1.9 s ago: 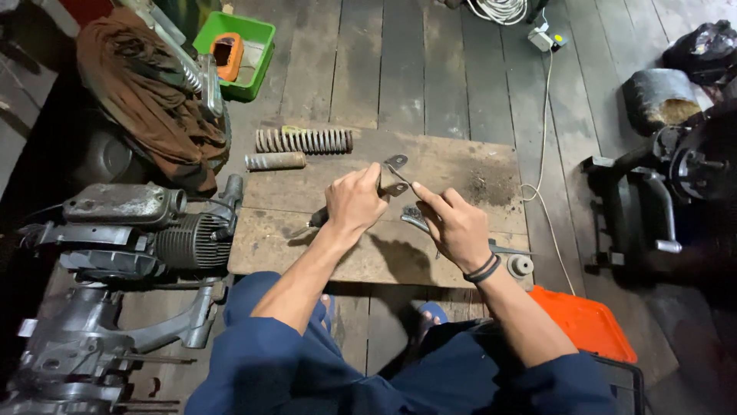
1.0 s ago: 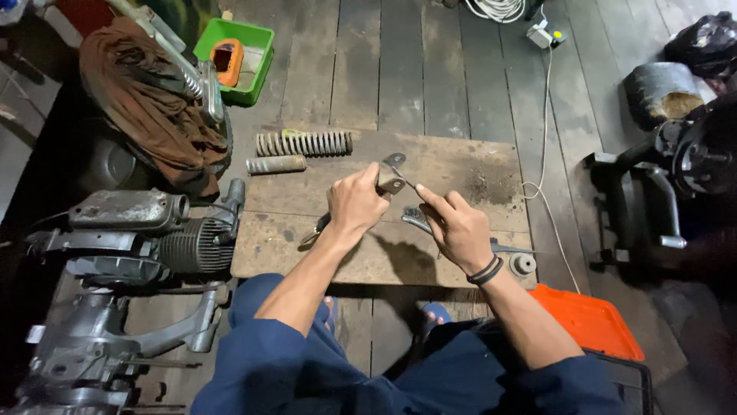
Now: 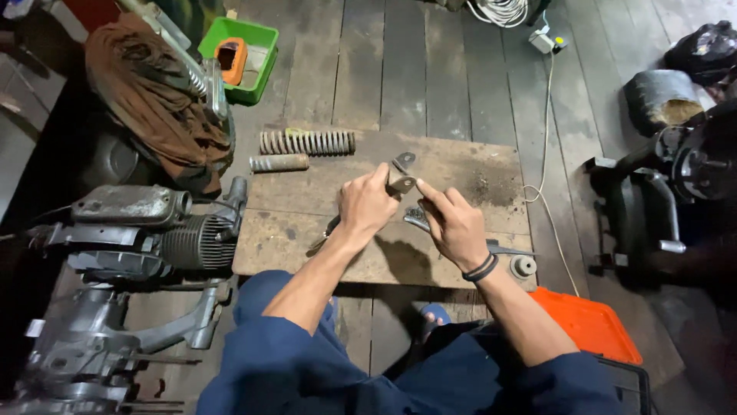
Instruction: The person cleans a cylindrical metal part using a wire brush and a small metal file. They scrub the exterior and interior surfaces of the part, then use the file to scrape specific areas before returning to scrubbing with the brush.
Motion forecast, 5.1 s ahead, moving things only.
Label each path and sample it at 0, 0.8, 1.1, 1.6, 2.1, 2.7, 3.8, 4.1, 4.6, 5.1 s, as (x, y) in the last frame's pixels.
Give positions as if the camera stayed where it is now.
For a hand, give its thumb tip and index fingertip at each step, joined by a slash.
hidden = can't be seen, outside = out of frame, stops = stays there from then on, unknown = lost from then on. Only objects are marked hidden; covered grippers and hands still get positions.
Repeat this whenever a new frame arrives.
left hand: (397, 193)/(384, 182) (388, 189)/(380, 177) (387, 189)/(379, 174) (386, 187)/(378, 177) (382, 193)/(374, 183) (385, 196)/(373, 185) (374, 194)/(374, 185) (376, 190)/(373, 182) (383, 196)/(374, 184) (383, 194)/(374, 179)

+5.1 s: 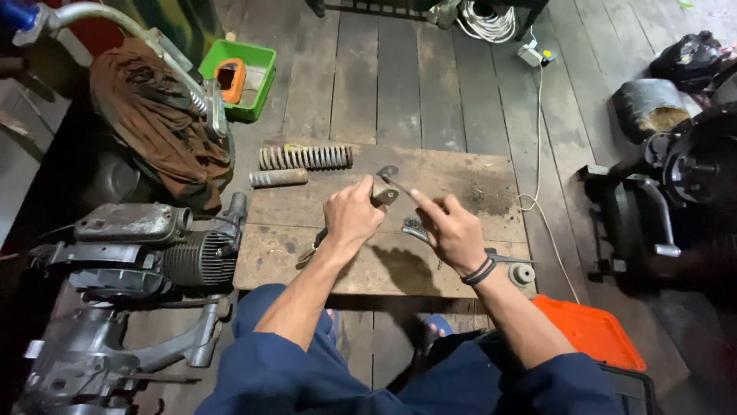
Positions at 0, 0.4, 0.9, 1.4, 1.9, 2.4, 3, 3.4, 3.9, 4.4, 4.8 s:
small metal file with dark handle: (423, 203) (426, 197) (416, 199) (421, 196) (415, 200) (424, 198) (424, 199) (420, 202) (428, 194) (421, 204) (470, 185)
right hand: (423, 213)/(415, 194) (427, 207)/(419, 190) (419, 211)/(410, 195) (420, 206)/(413, 187) (416, 213)/(410, 193) (423, 208)/(416, 190) (423, 210)/(415, 193) (424, 211)/(415, 196) (429, 204)/(421, 188) (422, 214)/(415, 197) (460, 186)/(459, 166)

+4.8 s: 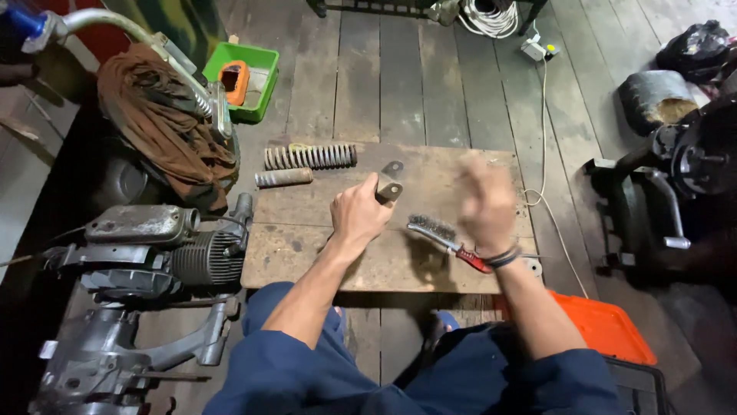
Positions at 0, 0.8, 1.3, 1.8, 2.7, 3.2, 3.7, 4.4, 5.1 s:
small metal file with dark handle: (474, 179) (433, 201) (425, 204) (454, 219) (432, 207) (421, 205) (425, 204) (430, 202) (430, 200)
left hand: (393, 201)/(377, 192) (387, 195)/(371, 185) (389, 198)/(373, 190) (384, 195)/(373, 192) (379, 205)/(372, 188) (380, 204)/(373, 187) stops
right hand: (465, 180)/(463, 160) (434, 209)/(426, 196) (431, 214)/(420, 201) (453, 224)/(442, 215) (436, 220)/(425, 202) (426, 216)/(416, 202) (430, 215)/(419, 201) stops

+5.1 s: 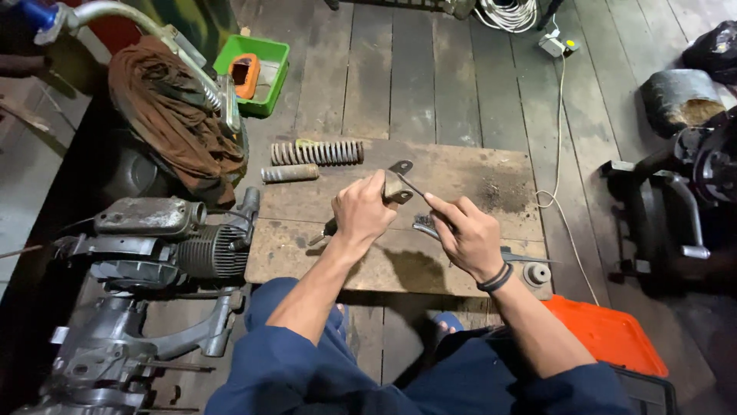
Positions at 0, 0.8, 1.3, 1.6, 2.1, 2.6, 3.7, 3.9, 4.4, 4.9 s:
small metal file with dark handle: (434, 203) (456, 203) (449, 236) (442, 247) (439, 250) (436, 253) (439, 242) (436, 242) (435, 243) (450, 250)
left hand: (387, 201)/(383, 186) (381, 211)/(371, 194) (389, 207)/(385, 210) (394, 210)/(389, 217) (394, 213)/(388, 220) (400, 214)/(394, 225) (392, 203)/(394, 212) (394, 202)/(395, 212) (393, 203)/(391, 213) (391, 208)/(389, 215)
right hand: (437, 217)/(427, 200) (456, 214)/(449, 197) (455, 243)/(450, 232) (438, 245)/(438, 240) (436, 247)/(435, 244) (432, 252)/(433, 248) (436, 243)/(437, 236) (433, 244)/(433, 236) (431, 245)/(431, 236) (450, 246)/(449, 251)

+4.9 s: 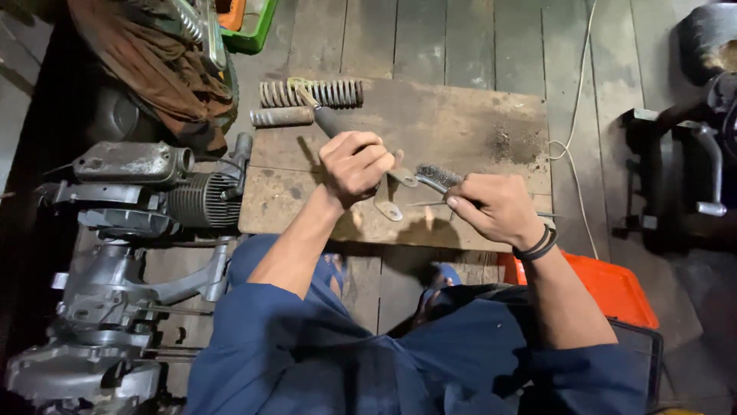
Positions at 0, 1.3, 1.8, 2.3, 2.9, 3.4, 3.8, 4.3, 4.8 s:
shock absorber body with forked bracket: (354, 153) (371, 164) (372, 162) (371, 160) (364, 161) (367, 162) (370, 162) (366, 159) (363, 159)
small metal file with dark handle: (454, 202) (444, 215) (445, 212) (445, 208) (453, 210) (447, 210) (449, 212) (449, 208) (456, 206)
left hand: (391, 154)/(389, 163) (416, 172)/(406, 184) (418, 167)/(406, 182) (418, 164)/(404, 180) (414, 160)/(400, 178) (411, 166)/(402, 181) (409, 171)/(405, 183) (412, 163)/(401, 177) (414, 160)/(399, 176)
right hand: (454, 197)/(453, 202) (433, 213)/(451, 218) (438, 210)/(441, 210) (436, 207)/(439, 205) (449, 206)/(451, 207) (443, 207)/(449, 209) (442, 207)/(447, 209) (446, 203)/(447, 207) (451, 201)/(462, 207)

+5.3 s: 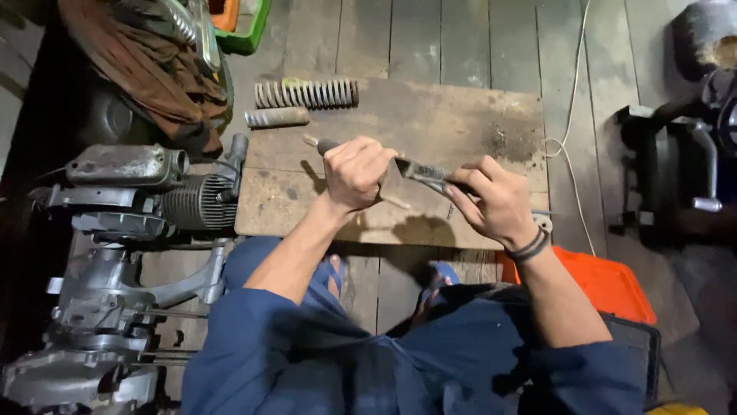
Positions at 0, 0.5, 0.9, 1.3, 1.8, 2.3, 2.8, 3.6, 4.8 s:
shock absorber body with forked bracket: (356, 167) (363, 170) (364, 170) (352, 176) (356, 172) (352, 168) (389, 180) (414, 149) (360, 149)
small metal file with dark handle: (455, 182) (437, 174) (434, 190) (441, 172) (500, 177) (491, 197) stops
wire brush with red handle: (431, 176) (431, 176) (431, 176) (431, 176) (431, 176) (431, 176) (431, 176) (431, 176) (447, 194)
left hand: (391, 151)/(391, 159) (402, 164)/(380, 163) (399, 172)/(381, 166) (387, 172)/(378, 158) (380, 169)/(379, 153) (383, 165)/(375, 141) (393, 125)/(394, 154) (412, 155)/(411, 167) (385, 152)/(376, 165)
right hand: (450, 188)/(450, 179) (442, 179)/(434, 166) (430, 189)/(420, 176) (437, 175)/(434, 162) (500, 179)/(504, 178) (479, 177)/(483, 165) (382, 215)/(395, 202) (405, 181)/(424, 167) (488, 199)/(491, 213)

